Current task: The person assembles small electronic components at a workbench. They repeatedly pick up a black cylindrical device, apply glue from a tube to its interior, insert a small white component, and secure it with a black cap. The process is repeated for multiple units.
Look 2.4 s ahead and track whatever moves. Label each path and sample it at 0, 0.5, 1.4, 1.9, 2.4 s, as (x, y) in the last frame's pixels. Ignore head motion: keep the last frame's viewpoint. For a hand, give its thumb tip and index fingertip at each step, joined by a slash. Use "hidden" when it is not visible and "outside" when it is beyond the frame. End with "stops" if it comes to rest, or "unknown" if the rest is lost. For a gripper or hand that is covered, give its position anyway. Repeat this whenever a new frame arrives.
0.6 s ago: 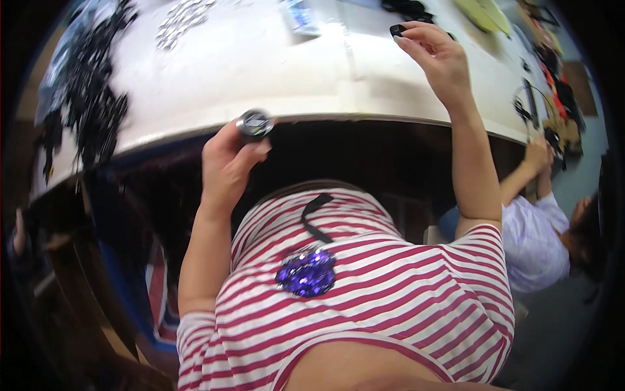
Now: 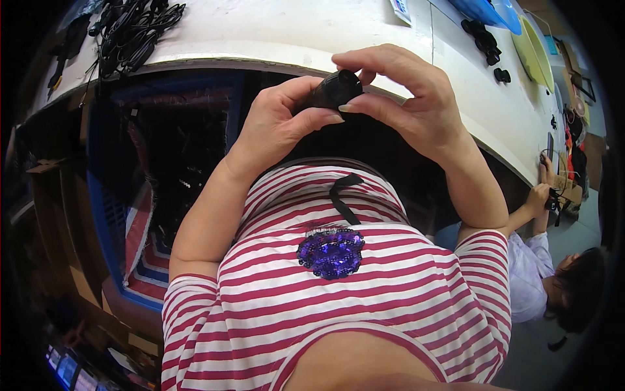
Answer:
black cylindrical device: (320, 96) (323, 109) (319, 104) (316, 101) (238, 36)
black cap: (348, 81) (352, 102) (347, 96) (343, 85) (192, 1)
left hand: (335, 116)/(339, 97) (335, 133)/(339, 112) (334, 127)/(336, 107) (336, 116)/(336, 96) (187, 47)/(256, 9)
right hand: (352, 108)/(342, 62) (352, 125)/(349, 87) (351, 128)/(352, 80) (344, 113)/(356, 75) (326, 154)/(306, 128)

